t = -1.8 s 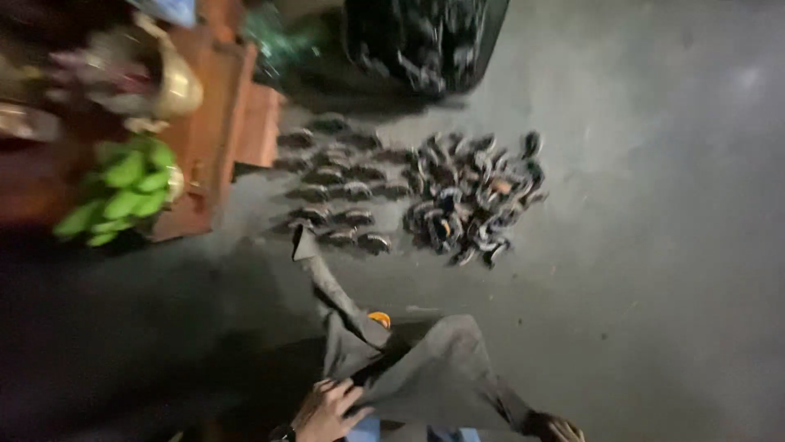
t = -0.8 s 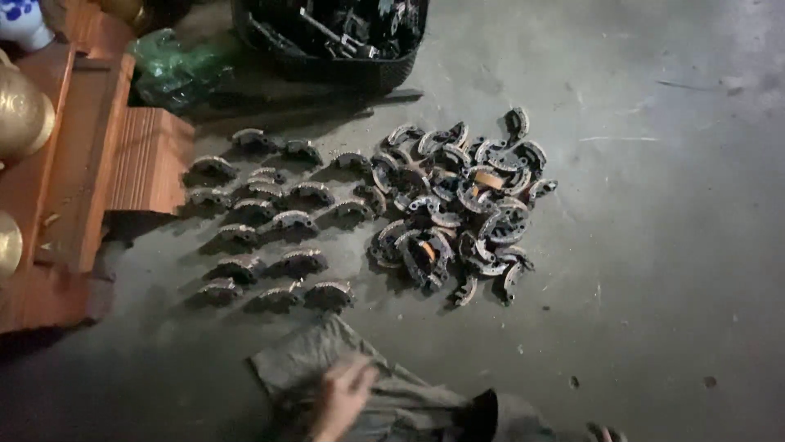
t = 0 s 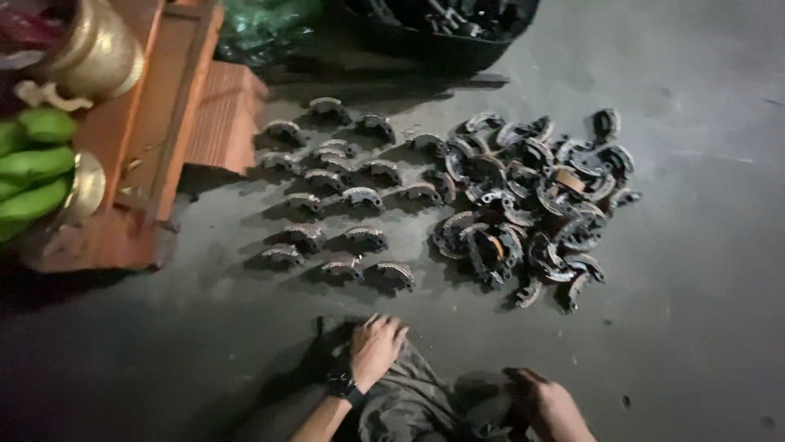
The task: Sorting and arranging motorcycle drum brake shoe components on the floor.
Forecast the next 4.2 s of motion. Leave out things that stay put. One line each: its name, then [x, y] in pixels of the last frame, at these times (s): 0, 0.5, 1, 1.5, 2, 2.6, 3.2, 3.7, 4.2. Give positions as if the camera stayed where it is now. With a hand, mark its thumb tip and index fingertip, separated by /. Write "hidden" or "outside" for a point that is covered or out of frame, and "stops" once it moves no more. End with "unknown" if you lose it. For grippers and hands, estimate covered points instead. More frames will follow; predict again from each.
grey-green cloth garment: [423, 399] [403, 407] stops
worn curved brake shoe: [336, 147] [336, 147] [327, 152] [349, 135] [346, 146] [345, 149] [342, 146] stops
left hand: [406, 329]/[394, 327] [235, 313]/[217, 308] [245, 313]/[214, 317] [252, 319]/[218, 314] [252, 319]/[220, 319] [252, 316]/[218, 314] [256, 317]/[223, 318] [253, 311]/[224, 311] [260, 318]/[221, 328]
right hand: [521, 411]/[509, 386] [528, 297]/[517, 277] [354, 170]/[348, 164] [357, 148]/[359, 143] [363, 164]/[347, 141] [357, 151]/[359, 146] [349, 153]/[347, 139] [339, 153]/[331, 138] [406, 170]/[395, 133]

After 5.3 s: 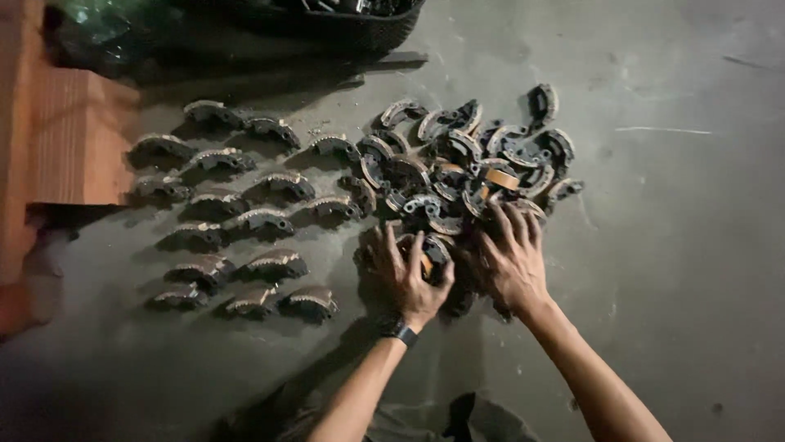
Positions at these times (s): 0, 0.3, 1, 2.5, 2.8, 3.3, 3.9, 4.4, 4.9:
worn curved brake shoe: hidden hidden hidden [465, 324] [458, 341] [444, 338] [431, 337] [438, 334] [437, 343]
worn curved brake shoe: hidden hidden hidden hidden hidden hidden [509, 271] [537, 295] [495, 327]
brake shoe with orange lining: [502, 179] [502, 152] hidden [573, 202] stops
brake shoe with orange lining: [424, 262] [441, 232] [486, 263] stops
left hand: [449, 259]/[417, 228] [470, 234]/[443, 203] [455, 286]/[452, 246] [458, 318]/[464, 297] [419, 307]/[433, 312] [415, 308]/[428, 313] [417, 332]/[420, 314] [421, 333]/[429, 317] [421, 339]/[424, 325]
right hand: [471, 252]/[475, 225] [491, 227]/[496, 202] [567, 263]/[585, 240] [525, 325]/[538, 307] [497, 321]/[488, 309] [452, 336]/[451, 326] [486, 257]/[503, 235] [515, 279]/[534, 270] [488, 318]/[496, 305]

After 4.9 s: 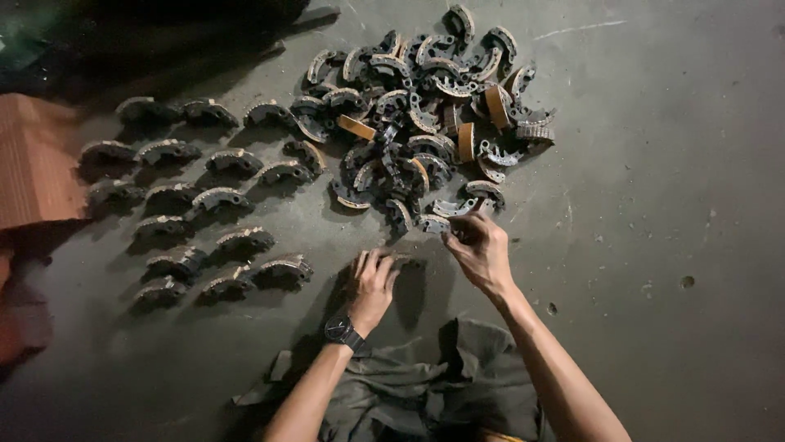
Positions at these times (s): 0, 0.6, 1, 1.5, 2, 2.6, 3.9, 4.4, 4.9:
worn curved brake shoe: [400, 260] [406, 257] [377, 241] [367, 255] stops
worn curved brake shoe: [442, 225] [405, 273] [378, 257] [367, 269] stops
silver curved brake shoe: hidden [451, 120] [448, 107] [404, 273] [408, 275] [414, 276] [426, 258] [412, 266] [412, 266]
worn curved brake shoe: hidden hidden hidden hidden hidden hidden hidden [439, 193] [413, 141]
left hand: [395, 273]/[394, 259] [408, 279]/[399, 244] [381, 266]/[366, 234] [396, 268]/[399, 262] [392, 271]/[405, 271] [393, 271]/[406, 264] [375, 290]/[367, 255] [368, 285]/[360, 251] [382, 254]/[372, 226]
right hand: [448, 234]/[454, 221] [440, 153]/[438, 137] [427, 132]/[438, 93] [433, 261]/[428, 248] [432, 288]/[421, 271] [436, 289]/[428, 271] [436, 265]/[433, 249] [421, 203]/[424, 184] [412, 144]/[411, 129]

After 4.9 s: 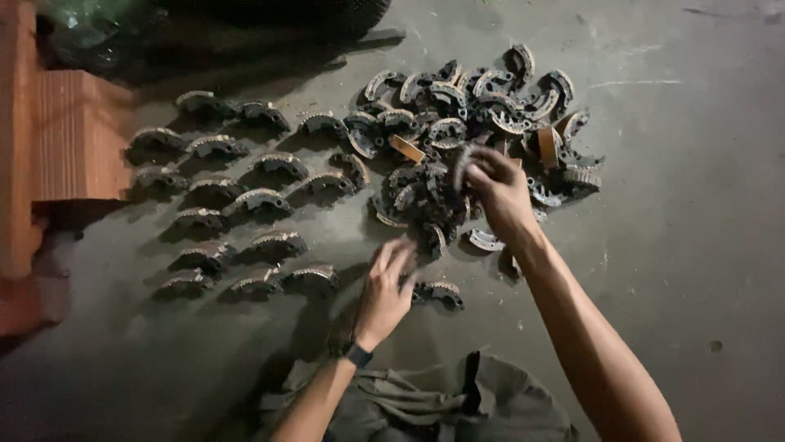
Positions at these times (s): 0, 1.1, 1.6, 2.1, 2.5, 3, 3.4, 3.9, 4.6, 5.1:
worn curved brake shoe: [466, 167] [442, 261] [441, 272] [448, 268] stops
silver curved brake shoe: hidden hidden hidden [423, 179] [431, 179] [455, 242] [443, 272] [456, 318] [489, 289] [489, 289]
brake shoe with orange lining: [514, 173] [514, 173] [514, 173] [514, 173] [521, 160] [517, 172] stops
left hand: [419, 275]/[412, 246] [411, 267]/[402, 249] [403, 296]/[401, 257] [450, 197]/[425, 181] [417, 187]/[423, 185] [433, 257]/[437, 247] [421, 285]/[425, 262] [451, 325]/[457, 304] [423, 291]/[415, 256] [427, 285]/[423, 252]
right hand: [465, 169]/[464, 154] [459, 263]/[465, 252] [445, 281]/[449, 249] [467, 211]/[487, 185] [511, 170]/[539, 145] [495, 235]/[470, 241] [476, 279]/[456, 263] [467, 332]/[469, 303] [547, 234]/[551, 230] [562, 205]/[561, 174]

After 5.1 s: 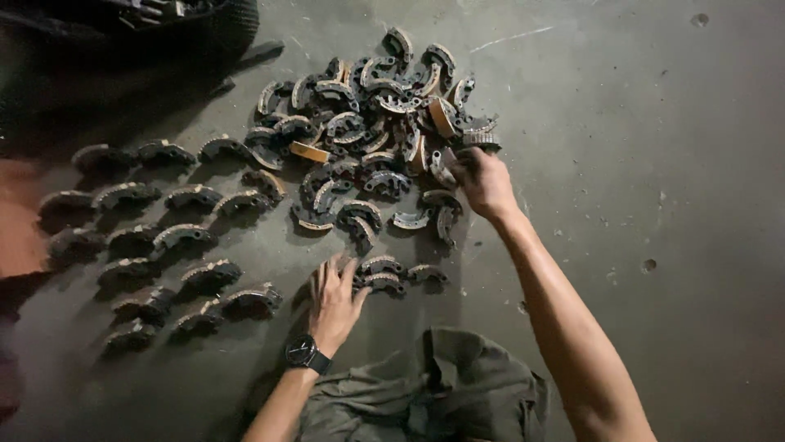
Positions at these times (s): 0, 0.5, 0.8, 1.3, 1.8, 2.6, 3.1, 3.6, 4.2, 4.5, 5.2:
worn curved brake shoe: [455, 163] [423, 244] [418, 248] [422, 256] [435, 267] stops
brake shoe with ribbed lining: [482, 139] [482, 139] [482, 139] [482, 139] [483, 155] [360, 263] hidden hidden hidden hidden hidden
worn curved brake shoe: hidden hidden hidden hidden hidden hidden hidden [457, 203] [353, 299] [345, 296] [353, 263]
silver curved brake shoe: [411, 221] [411, 221] [411, 221] [411, 221] [411, 221] [411, 221] [411, 221] [411, 221] [413, 226] [414, 173] hidden
left hand: [368, 289]/[355, 259] [380, 279]/[370, 254] [377, 284]/[370, 259] [382, 292]/[374, 257] [382, 277]/[375, 251] [312, 279]/[308, 263] [333, 280]/[325, 262] [376, 269]/[374, 256] [357, 303]/[358, 297] [347, 303]/[346, 288] [350, 270]/[337, 253]
right hand: [472, 178]/[461, 150] [434, 229]/[416, 226] [423, 250]/[419, 239] [436, 268]/[424, 238] [497, 159]/[495, 150] [375, 264]/[368, 250] [448, 172]/[441, 161] [456, 198]/[462, 208] [422, 249]/[415, 215] [405, 194]/[407, 170] [416, 223]/[424, 198]

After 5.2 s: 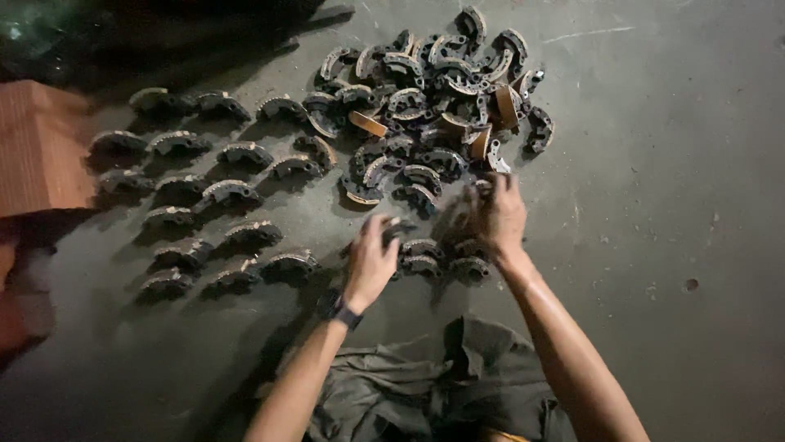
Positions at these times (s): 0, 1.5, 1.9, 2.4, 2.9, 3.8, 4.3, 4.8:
worn curved brake shoe: [392, 230] [374, 238] stops
worn curved brake shoe: hidden hidden hidden [400, 96] [422, 136] [465, 225] stops
left hand: [394, 234]/[384, 215] [343, 209]/[355, 180] [362, 206]/[365, 194] [360, 210]/[368, 196] [363, 210]/[367, 196] [357, 204]/[364, 189] stops
right hand: [466, 198]/[479, 173] [411, 162]/[410, 128] [390, 139]/[387, 113] [396, 94]/[410, 56] [413, 148]/[406, 123] [489, 224]/[483, 202] [462, 165]/[460, 146] [469, 212]/[457, 186]

